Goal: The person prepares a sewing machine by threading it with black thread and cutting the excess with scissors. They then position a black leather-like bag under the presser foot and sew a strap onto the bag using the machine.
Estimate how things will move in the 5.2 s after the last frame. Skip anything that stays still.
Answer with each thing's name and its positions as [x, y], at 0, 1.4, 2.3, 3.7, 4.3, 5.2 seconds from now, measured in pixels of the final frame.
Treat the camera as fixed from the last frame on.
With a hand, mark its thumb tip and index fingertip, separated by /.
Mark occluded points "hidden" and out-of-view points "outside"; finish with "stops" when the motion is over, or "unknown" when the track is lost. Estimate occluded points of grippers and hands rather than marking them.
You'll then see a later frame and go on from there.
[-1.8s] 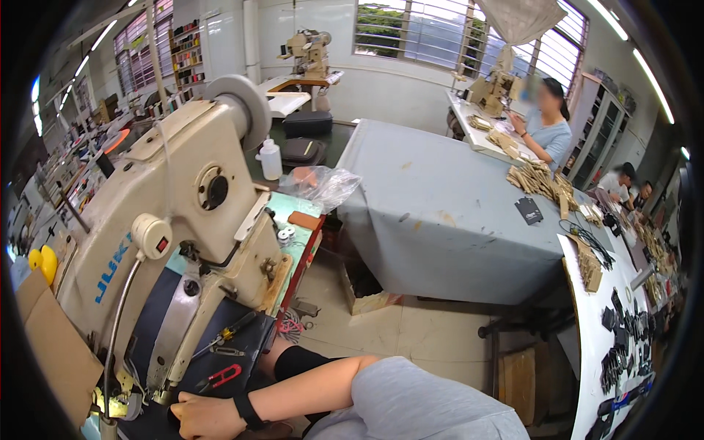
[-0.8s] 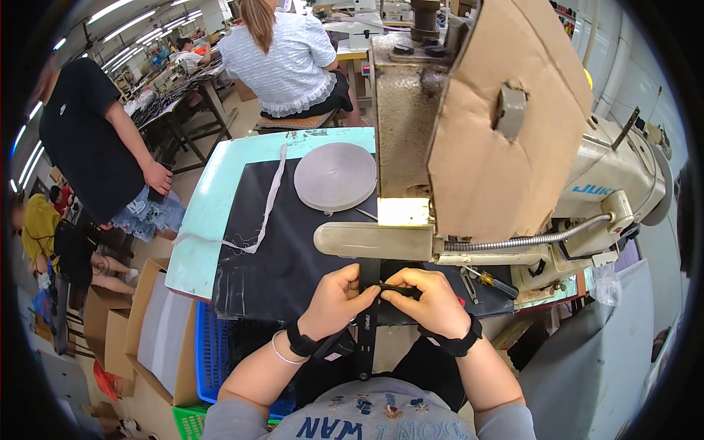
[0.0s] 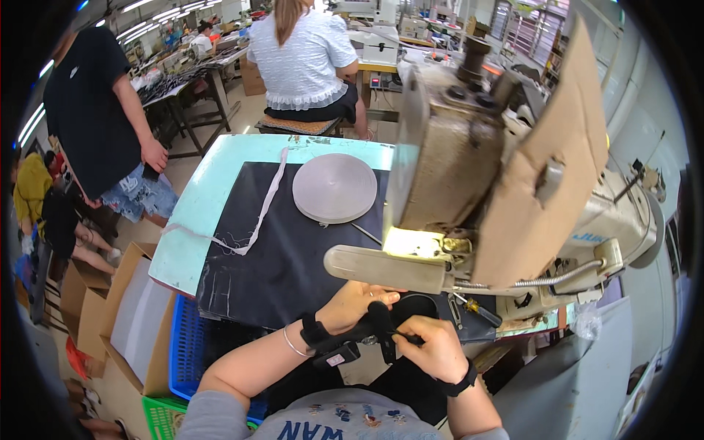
black strap with small pouch: [381, 323] [373, 315] [378, 307] stops
left hand: [395, 297]/[405, 285] [384, 282]/[395, 262] [375, 286]/[382, 273] [387, 277]/[398, 261] [387, 277]/[401, 256] [392, 269]/[394, 262]
right hand: [397, 340]/[403, 336] [390, 319]/[397, 315] [402, 287]/[402, 271] [420, 293]/[421, 280] [425, 290]/[425, 275] [663, 224]/[663, 214]

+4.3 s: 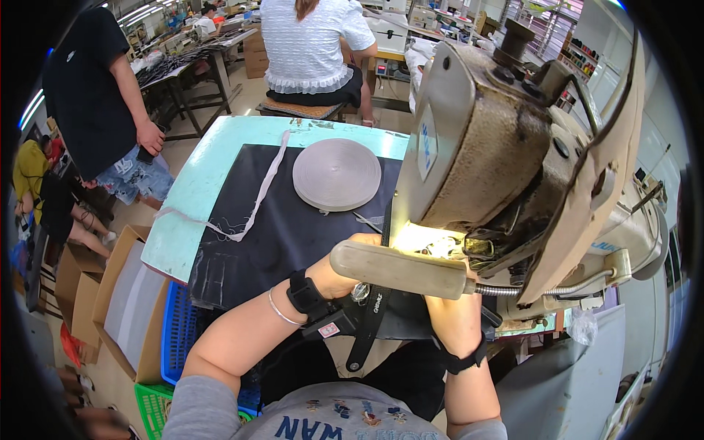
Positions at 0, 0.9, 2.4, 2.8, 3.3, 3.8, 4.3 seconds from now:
black strap with small pouch: [377, 301] [380, 299] [377, 297] [377, 299] [362, 290] [365, 280] [362, 273]
sewing machine handwheel: [653, 244] [656, 241] [656, 236] [656, 236] [656, 242] [657, 253] [657, 260]
left hand: [392, 272]/[407, 250] [394, 262]/[397, 255] [388, 262]/[392, 253] [388, 261]/[392, 254] [373, 246]/[362, 250] [377, 243]/[364, 253] [376, 236]/[370, 243]
right hand: [429, 287]/[430, 270] [666, 237]/[666, 227] [660, 251]/[658, 242] [659, 254]/[655, 247] [638, 262]/[631, 257] [642, 263]/[635, 265] [638, 259]/[632, 258]

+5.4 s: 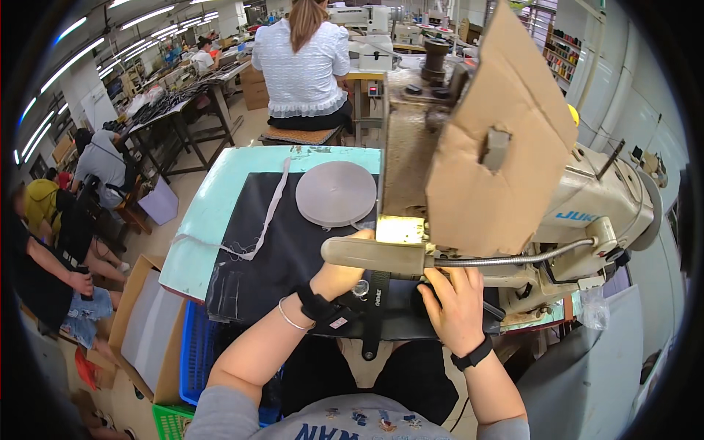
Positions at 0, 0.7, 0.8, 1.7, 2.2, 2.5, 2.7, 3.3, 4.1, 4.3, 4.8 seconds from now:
left hand: [371, 248]/[377, 248] [392, 266]/[397, 251] [393, 266]/[398, 251] [391, 263]/[395, 247] [391, 263]/[396, 248] [388, 265]/[397, 250] [389, 264]/[397, 250] [387, 264]/[392, 250] [380, 266]/[390, 252] [371, 263]/[383, 256] [377, 264]/[391, 248]
right hand: [430, 290]/[427, 268] [436, 280]/[422, 269] [436, 280]/[422, 268] [436, 277]/[421, 268] [436, 275]/[425, 266] [436, 273]/[428, 268] [436, 274]/[429, 270] [436, 272]/[432, 270] [497, 280]/[503, 269] [579, 294]/[597, 280] [573, 309]/[581, 285]

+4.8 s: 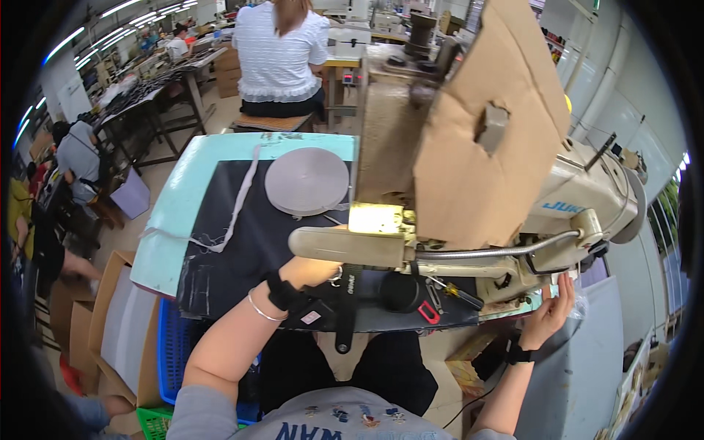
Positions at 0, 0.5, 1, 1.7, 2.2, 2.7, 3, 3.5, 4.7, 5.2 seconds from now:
black strap with small pouch: [350, 287] [353, 286] [354, 286] [355, 287] [353, 288] [357, 287] [357, 286] [358, 285] [359, 284] [315, 279]
left hand: [353, 254]/[367, 237] [364, 255]/[369, 246] [364, 258]/[367, 246] [359, 257]/[369, 246] [365, 259]/[369, 244] [363, 260]/[368, 243] [361, 258]/[369, 242] [361, 257]/[368, 244] [366, 252]/[373, 242] [315, 244]/[317, 249]

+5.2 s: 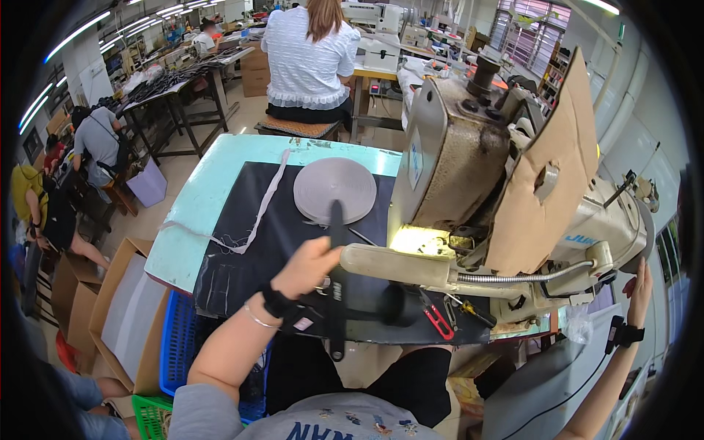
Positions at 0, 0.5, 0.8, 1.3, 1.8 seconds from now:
black strap with small pouch: [337, 288] [266, 284] [260, 289] [249, 281] [254, 285]
red thread snips: [437, 318] [437, 318] [417, 312] [267, 302] [276, 295]
left hand: [340, 254]/[341, 259] [261, 251]/[266, 256] [263, 272]/[271, 268] [257, 290]/[265, 283] [259, 294]/[268, 288]
right hand: [643, 259]/[633, 263] [473, 330]/[477, 324] [438, 317]/[440, 311] [331, 308]/[333, 280] [318, 298]/[333, 288]

